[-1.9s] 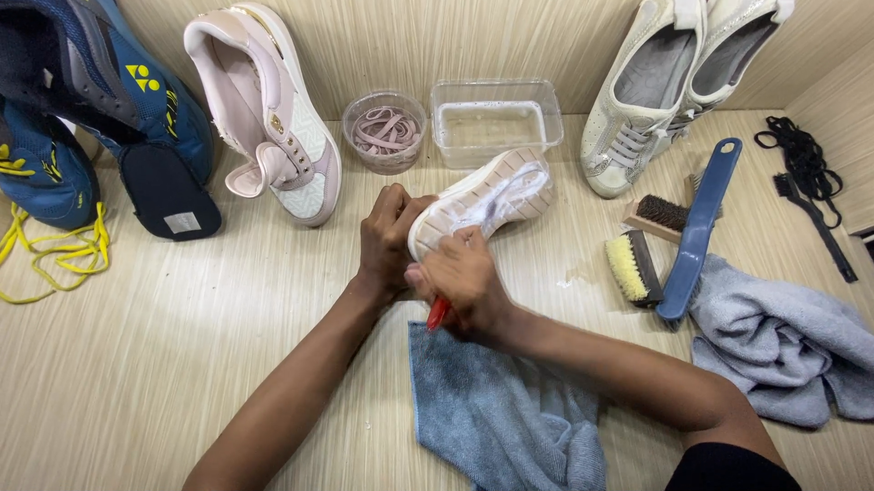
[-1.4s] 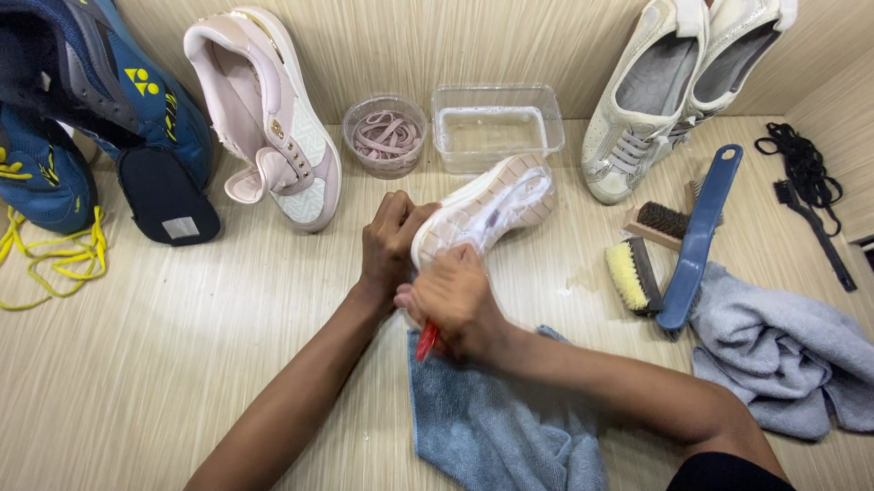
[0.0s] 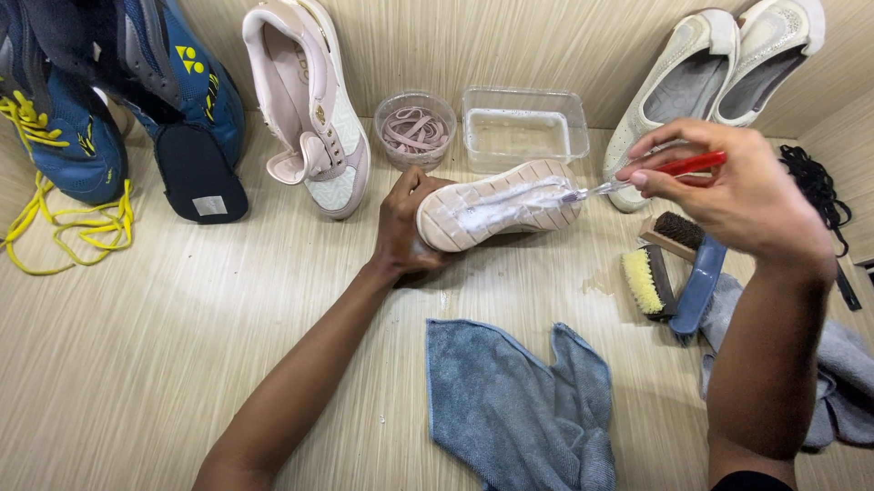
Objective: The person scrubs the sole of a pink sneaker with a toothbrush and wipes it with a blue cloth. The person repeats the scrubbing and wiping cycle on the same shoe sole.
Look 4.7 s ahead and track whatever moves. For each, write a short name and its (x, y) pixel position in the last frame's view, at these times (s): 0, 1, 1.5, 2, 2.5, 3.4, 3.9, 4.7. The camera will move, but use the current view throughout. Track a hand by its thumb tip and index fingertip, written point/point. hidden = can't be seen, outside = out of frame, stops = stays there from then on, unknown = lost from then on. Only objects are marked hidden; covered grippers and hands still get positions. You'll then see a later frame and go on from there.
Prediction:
red toothbrush: (645, 175) (559, 197) (589, 239) (619, 217) stops
blue cloth: (519, 406) (519, 406) (519, 406) (507, 333) (503, 329) (523, 292) (507, 300) (528, 298)
left hand: (468, 244)/(457, 188) (478, 247)/(457, 188) (472, 245)/(449, 184) (465, 245)/(455, 193) (461, 252)/(442, 203) (468, 252)/(457, 196) (465, 255)/(453, 201) (466, 259)/(459, 204)
right hand: (627, 184)/(630, 165) (573, 202)/(564, 195) (624, 226)/(615, 217) (505, 263)/(484, 240) (451, 256)/(462, 214) (535, 229)/(506, 205) (512, 255)/(485, 221) (535, 232)/(538, 241)

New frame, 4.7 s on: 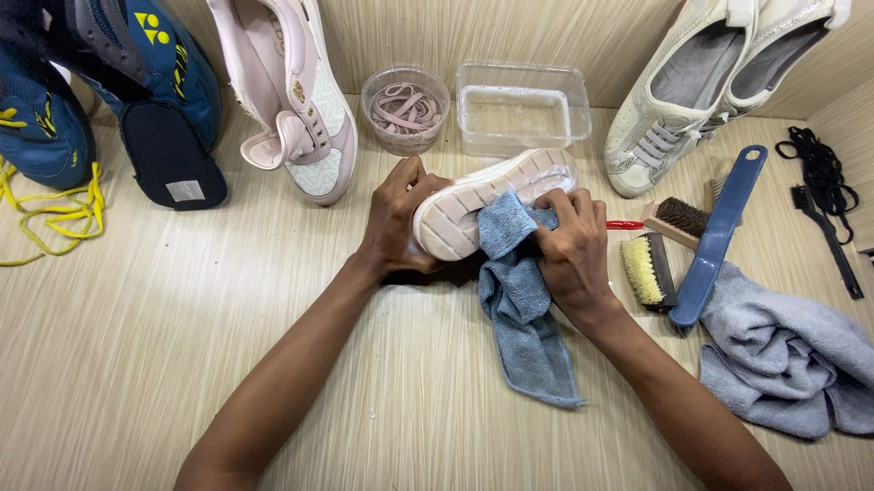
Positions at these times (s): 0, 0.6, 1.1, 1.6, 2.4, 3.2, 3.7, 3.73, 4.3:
blue cloth: (522, 289) (548, 271) (527, 287) (531, 276) (533, 276) (529, 281) (519, 289) stops
right hand: (530, 220)/(533, 229) (617, 211)/(601, 155) (521, 218)/(501, 211) (566, 183)/(545, 185) (584, 173)/(581, 158) (558, 188)/(556, 188) (520, 196)/(508, 183) (521, 199)/(510, 186) (498, 190)/(495, 180)

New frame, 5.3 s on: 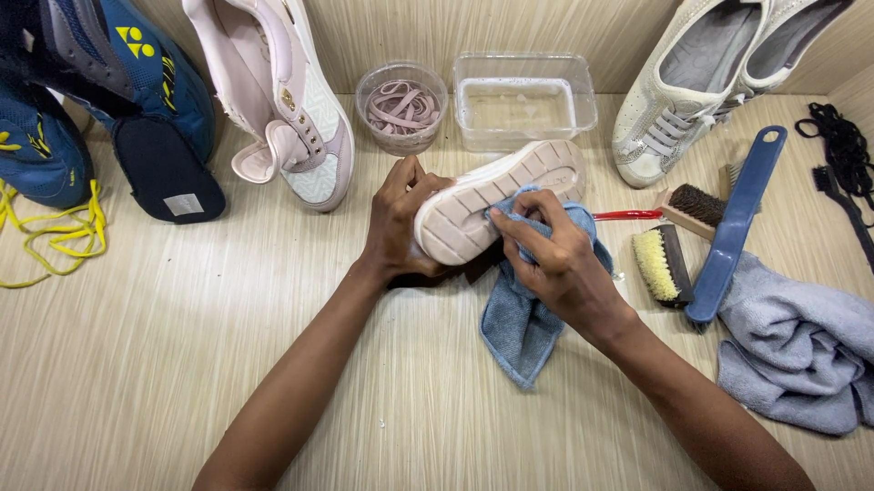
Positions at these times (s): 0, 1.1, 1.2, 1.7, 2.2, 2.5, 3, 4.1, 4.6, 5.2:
blue cloth: (526, 300) (534, 281) (543, 277) (540, 280) (542, 280) (541, 279) (542, 279) (522, 293) (518, 272) (523, 272)
right hand: (506, 234)/(494, 223) (566, 186)/(553, 178) (597, 161)/(586, 154) (587, 176)/(578, 168) (580, 158)/(578, 149) (593, 174)/(583, 171) (579, 178)/(569, 173) (536, 221)/(521, 213) (480, 276)/(441, 259) (452, 261)/(427, 242)

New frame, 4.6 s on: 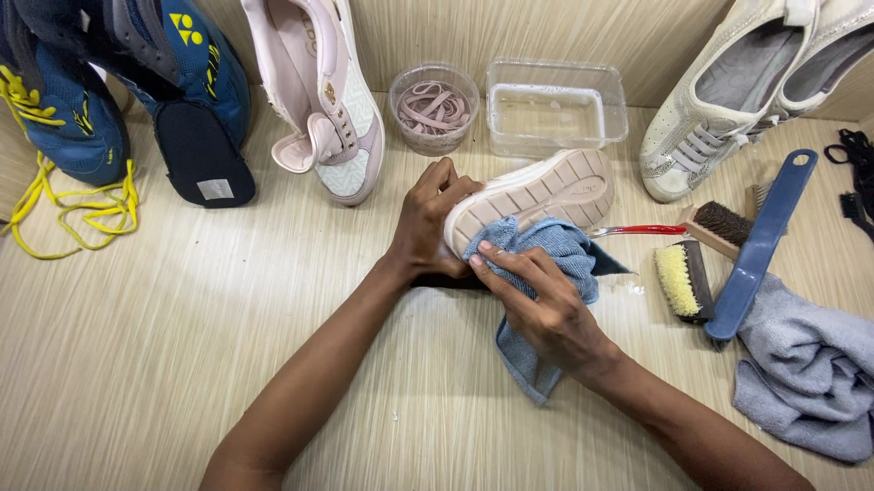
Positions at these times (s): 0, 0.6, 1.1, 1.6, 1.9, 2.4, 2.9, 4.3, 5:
blue cloth: (544, 280) (550, 280) (534, 311) (540, 305) stops
right hand: (505, 281)/(467, 261) (478, 264)/(457, 243) (512, 244)/(504, 226) (508, 264)/(497, 252) (530, 227)/(524, 220) (515, 250)/(493, 233) (544, 230)/(535, 208) (532, 242)/(521, 236) (538, 247)/(534, 227)

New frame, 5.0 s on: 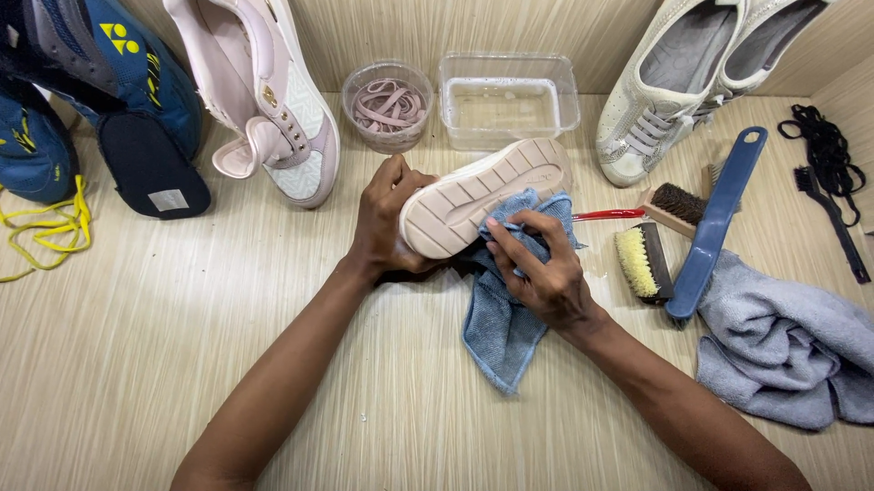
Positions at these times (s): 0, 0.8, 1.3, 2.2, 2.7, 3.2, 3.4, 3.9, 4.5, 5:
right hand: (495, 240)/(488, 220) (493, 232)/(483, 218) (492, 237)/(482, 228) (491, 231)/(483, 228) (490, 227)/(487, 224) (491, 230)/(485, 227) (493, 231)/(486, 226) (500, 218)/(493, 211) stops

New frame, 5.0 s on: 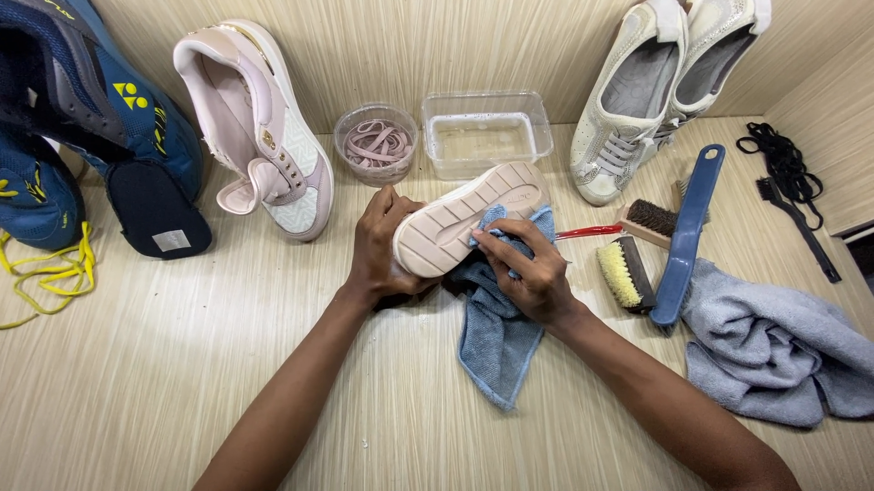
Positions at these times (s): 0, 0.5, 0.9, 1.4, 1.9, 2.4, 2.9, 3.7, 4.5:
blue cloth: (497, 314) (497, 318) (496, 315) (491, 323) (491, 322) (489, 327) (481, 327) (497, 286) (500, 290)
left hand: (447, 268)/(425, 212) (445, 266)/(424, 213) (443, 266)/(423, 212) (439, 272)/(425, 220) (436, 277)/(421, 220) (432, 272)/(420, 221) (427, 273)/(413, 226) (441, 242)/(428, 216) (432, 263)/(424, 216)
right hand: (481, 243)/(475, 235) (475, 259)/(463, 255) (485, 248)/(471, 243) (443, 223)/(435, 216) (437, 206)/(435, 203) (430, 217)/(419, 211) (417, 234)/(402, 232) (420, 300)/(396, 295) (440, 286)/(402, 267)

